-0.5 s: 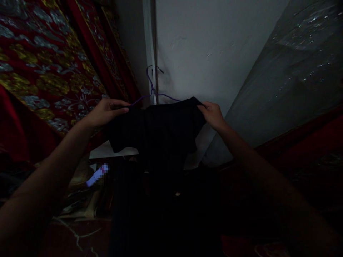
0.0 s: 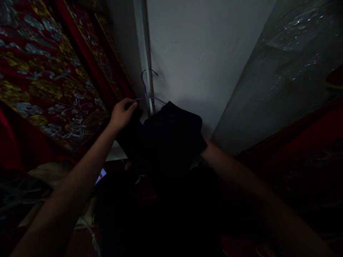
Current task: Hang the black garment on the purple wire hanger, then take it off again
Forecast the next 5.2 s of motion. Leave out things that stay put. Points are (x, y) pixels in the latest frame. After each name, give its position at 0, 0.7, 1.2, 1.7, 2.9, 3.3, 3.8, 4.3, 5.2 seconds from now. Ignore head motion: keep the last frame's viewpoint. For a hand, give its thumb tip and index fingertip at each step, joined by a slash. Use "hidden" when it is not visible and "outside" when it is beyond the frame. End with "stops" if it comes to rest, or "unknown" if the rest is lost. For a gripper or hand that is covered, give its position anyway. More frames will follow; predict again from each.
black short-sleeved garment: (163, 161) (161, 154) (141, 177) (148, 178) (146, 159) (150, 161) (155, 156) (153, 155) (155, 151)
purple wire hanger: (149, 104) (143, 98) (127, 126) (148, 141) (151, 102) stops
left hand: (136, 103)/(136, 103) (126, 104)/(128, 104) (136, 109)/(143, 118) (172, 132)/(178, 119) (137, 159)/(136, 156) (138, 167)/(128, 162) (158, 170)/(158, 167) (156, 168)/(156, 165) (151, 146)/(150, 140)

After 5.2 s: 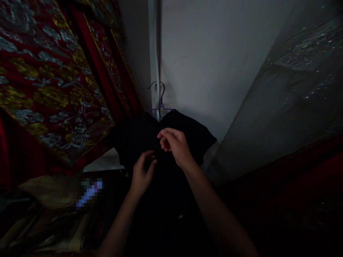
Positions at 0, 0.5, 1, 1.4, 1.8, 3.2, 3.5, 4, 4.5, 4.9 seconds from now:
black short-sleeved garment: (161, 168) (158, 164) (153, 167) (162, 194) (170, 198) (159, 177) (166, 172) (176, 167) (168, 164) (173, 156)
purple wire hanger: (161, 111) (161, 111) (161, 111) (161, 111) (161, 111) (168, 119) (163, 118) (162, 114) (161, 113) (180, 95)
left hand: (155, 160)/(154, 153) (151, 122)/(151, 123) unknown
right hand: (161, 130)/(158, 138) (163, 140)/(161, 147) (161, 174)/(159, 183) (168, 186)/(168, 177) (170, 179)/(165, 179) (178, 141)/(180, 148) (200, 134)/(202, 122) unknown

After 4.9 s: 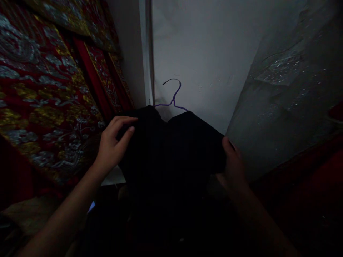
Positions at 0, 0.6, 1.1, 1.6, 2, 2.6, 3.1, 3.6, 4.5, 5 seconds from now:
black short-sleeved garment: (167, 171) (129, 226) (146, 171) (161, 191) (157, 187) (153, 191) (155, 190) (155, 191) (155, 188) (154, 194)
purple wire hanger: (171, 111) (118, 179) (144, 109) (146, 132) (145, 134) stops
left hand: (136, 127)/(139, 120) (124, 182)/(120, 189) (132, 154)/(134, 142) (149, 190)/(146, 198) (159, 197)/(161, 193) (156, 201)/(155, 195) (157, 202)/(158, 200) (156, 203)/(156, 209) (154, 139)/(155, 144) (154, 148)/(153, 154)
right hand: (220, 138)/(212, 139) (172, 179)/(169, 165) (189, 117)/(185, 122) (199, 146)/(199, 144) (158, 210)/(160, 203) (158, 208)/(160, 205) (159, 209)/(161, 206) (157, 208)/(160, 211) (159, 201)/(161, 205) (156, 147)/(152, 143)

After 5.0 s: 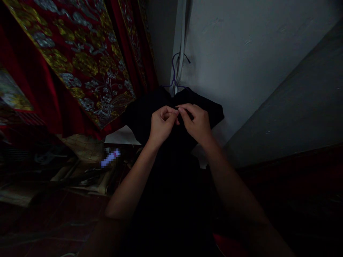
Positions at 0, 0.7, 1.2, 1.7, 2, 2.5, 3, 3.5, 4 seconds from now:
black short-sleeved garment: (174, 148) (177, 149) (177, 145) (180, 150) (169, 163) (166, 186) (172, 196) (174, 160) (166, 165)
left hand: (179, 111)/(178, 116) (177, 129)/(177, 132) (165, 102)/(157, 100) (157, 100)/(156, 101) (145, 111)/(145, 111) (158, 143)/(156, 142) (179, 144)/(189, 140) (158, 140)/(155, 142) (139, 130)/(136, 132)
right hand: (181, 110)/(177, 107) (195, 92)/(192, 98) (245, 105)/(243, 109) unknown

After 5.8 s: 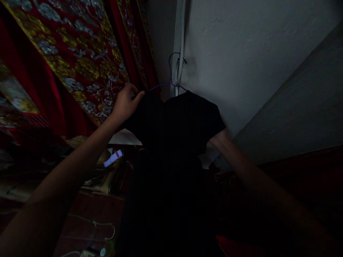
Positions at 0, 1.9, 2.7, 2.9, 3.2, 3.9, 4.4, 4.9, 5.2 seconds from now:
black short-sleeved garment: (171, 150) (165, 160) (174, 154) (166, 150) (167, 150) (166, 151) (166, 154) (169, 151) (169, 148)
purple wire hanger: (171, 91) (186, 108) (183, 95) stops
right hand: (215, 111)/(203, 113) (198, 134)/(212, 109) (197, 140)/(200, 127) (177, 154)/(173, 156) (178, 155)/(178, 154) (178, 163)/(178, 166) (179, 169)/(179, 173) (174, 165)/(174, 169) (176, 152)/(174, 154)

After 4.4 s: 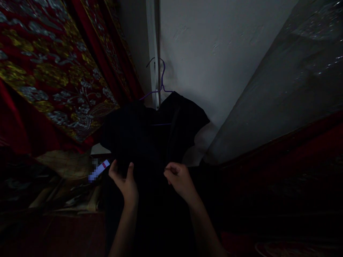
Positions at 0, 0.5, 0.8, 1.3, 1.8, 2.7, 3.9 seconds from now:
black short-sleeved garment: (153, 157) (155, 154) (156, 151) (156, 148) (154, 143) (153, 149) (160, 198)
left hand: (133, 162)/(120, 158) (160, 171)/(162, 171) (160, 168)/(161, 170) (162, 165)/(162, 169) (169, 153)/(171, 148) (119, 91)/(123, 98) (158, 154)/(161, 159)
right hand: (166, 171)/(167, 176) (161, 167)/(162, 172) (163, 154)/(161, 157) (165, 106)/(164, 111) (167, 110)/(166, 116) (161, 135)/(162, 138) (155, 167)/(154, 158)

